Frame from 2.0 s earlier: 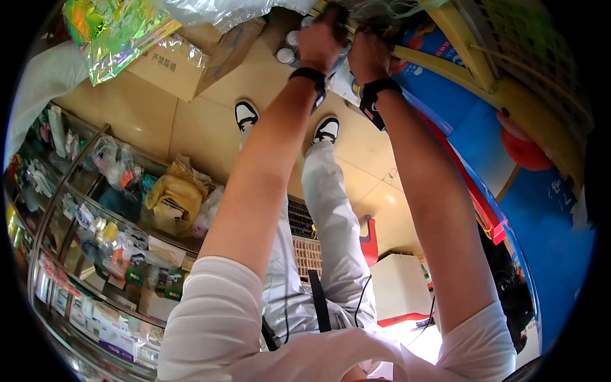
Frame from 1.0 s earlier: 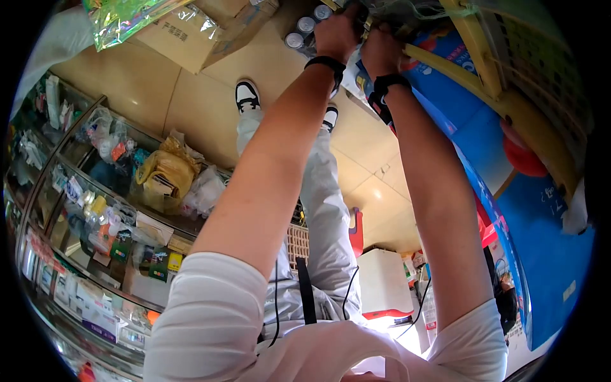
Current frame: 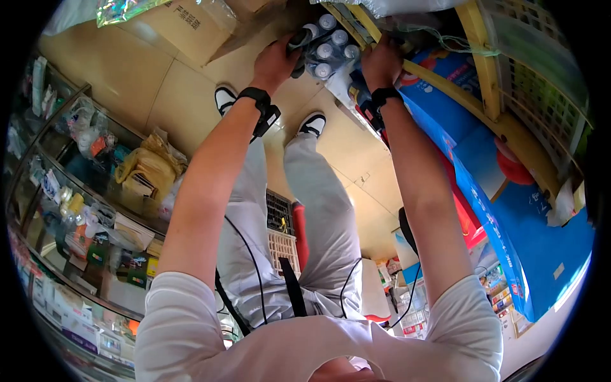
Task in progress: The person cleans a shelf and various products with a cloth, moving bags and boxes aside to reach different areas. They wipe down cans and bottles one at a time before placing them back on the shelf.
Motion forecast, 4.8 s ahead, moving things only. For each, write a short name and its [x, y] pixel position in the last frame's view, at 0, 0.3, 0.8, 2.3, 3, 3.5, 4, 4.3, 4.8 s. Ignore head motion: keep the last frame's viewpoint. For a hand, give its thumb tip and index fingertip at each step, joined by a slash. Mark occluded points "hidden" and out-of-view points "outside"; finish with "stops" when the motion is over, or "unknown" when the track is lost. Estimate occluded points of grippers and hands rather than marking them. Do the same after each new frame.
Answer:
dark green cleaning cloth: [298, 46] [311, 21] [312, 7] outside outside hidden hidden hidden outside
left hand: [300, 48]/[295, 34] [310, 28]/[303, 12] [314, 7]/outside outside outside outside outside outside outside
right hand: [368, 44]/[382, 35] [354, 36]/[365, 28] outside outside outside outside outside outside outside

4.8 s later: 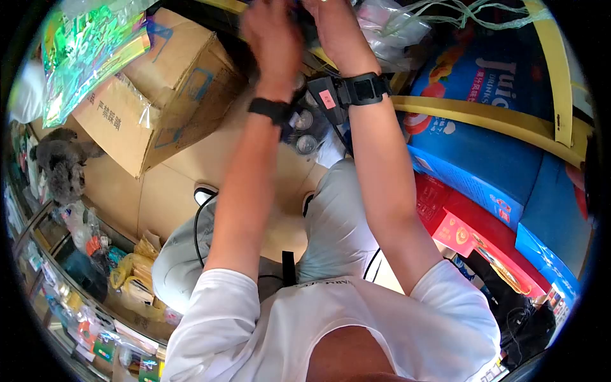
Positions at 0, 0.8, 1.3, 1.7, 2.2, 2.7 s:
dark green cleaning cloth: [302, 23] [282, 13] [292, 20] [278, 8] [271, 10] [283, 16]
left hand: outside [262, 6]/outside [281, 2]/outside outside outside [262, 7]/outside
right hand: outside outside outside outside/[286, 6] outside outside

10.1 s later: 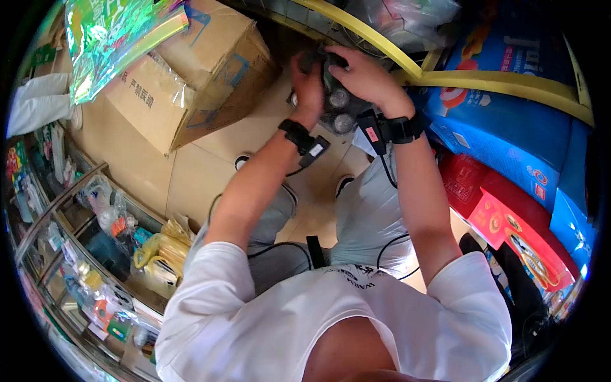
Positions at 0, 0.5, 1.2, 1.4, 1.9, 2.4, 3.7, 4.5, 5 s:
dark green cleaning cloth: [323, 63] [311, 38] [315, 40] [319, 32] [326, 25] [324, 31] stops
left hand: [316, 58]/[306, 49] [309, 50]/[316, 26] [314, 51]/[310, 25] [316, 48]/[317, 22] [322, 43]/[316, 19] [313, 56]/[314, 29] [306, 67]/[308, 44] [313, 50]/[319, 12] [321, 39]/[321, 24]
right hand: [330, 64]/[327, 46] [331, 62]/[334, 48] [319, 75]/[317, 55] [321, 69]/[334, 47] [319, 58]/[342, 32] [314, 55]/[330, 35] [320, 50]/[327, 27] [316, 52]/[318, 34] [323, 47]/[322, 33]

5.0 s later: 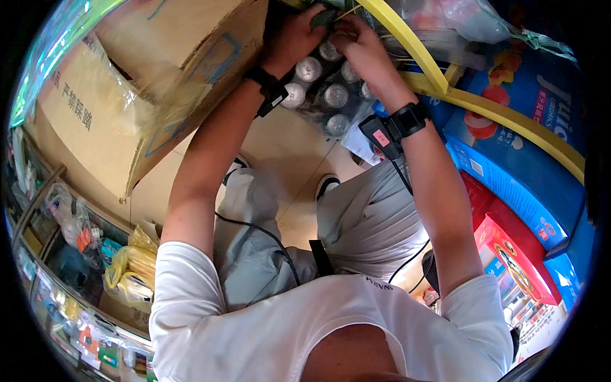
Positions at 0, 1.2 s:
left hand: [323, 22]/[326, 4] [319, 35]/[314, 27]

